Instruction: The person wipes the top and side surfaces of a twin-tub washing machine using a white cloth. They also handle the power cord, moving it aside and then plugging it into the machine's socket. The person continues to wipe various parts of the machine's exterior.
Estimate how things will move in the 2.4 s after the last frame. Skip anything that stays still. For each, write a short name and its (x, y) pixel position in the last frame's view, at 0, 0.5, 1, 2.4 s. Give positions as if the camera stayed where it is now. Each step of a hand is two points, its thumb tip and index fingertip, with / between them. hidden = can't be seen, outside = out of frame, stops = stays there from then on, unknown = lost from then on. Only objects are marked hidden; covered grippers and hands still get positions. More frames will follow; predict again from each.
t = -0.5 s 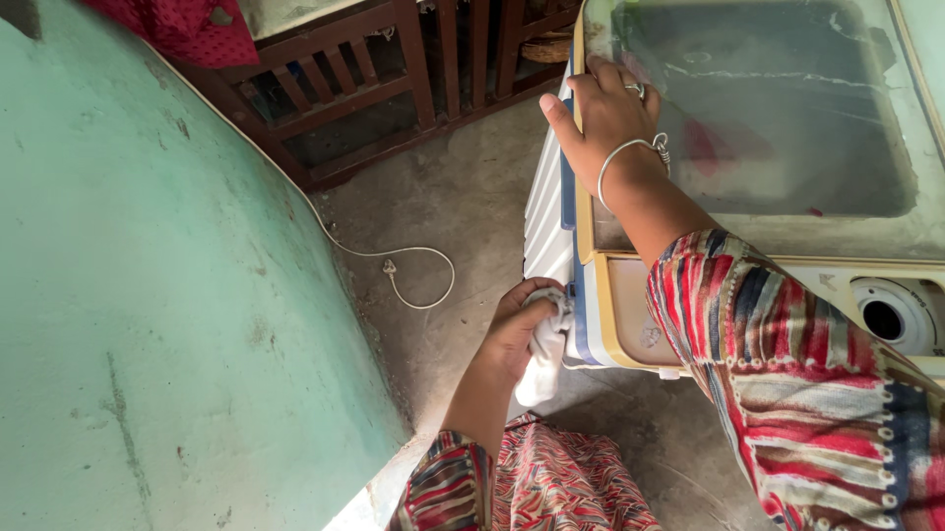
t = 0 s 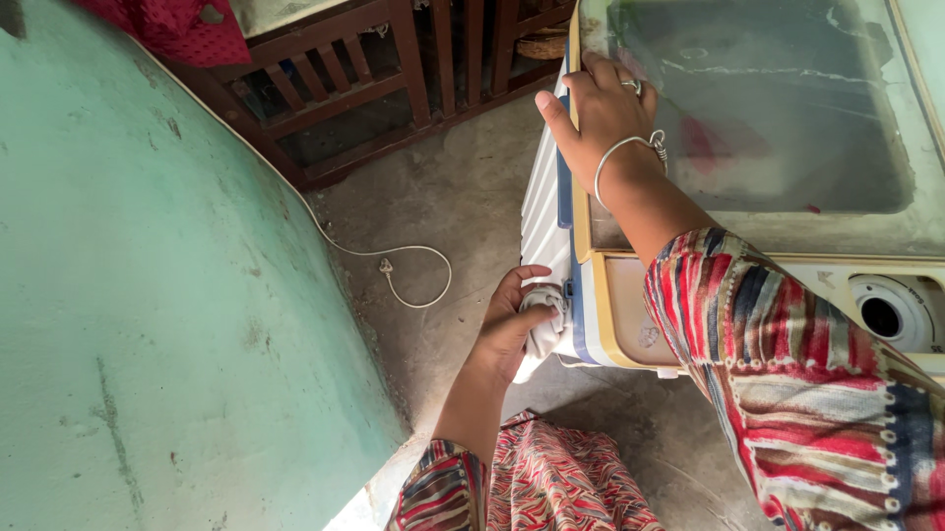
left hand: (555, 314)/(549, 273) (555, 287)/(546, 255) (554, 297)/(545, 265) (551, 316)/(558, 292)

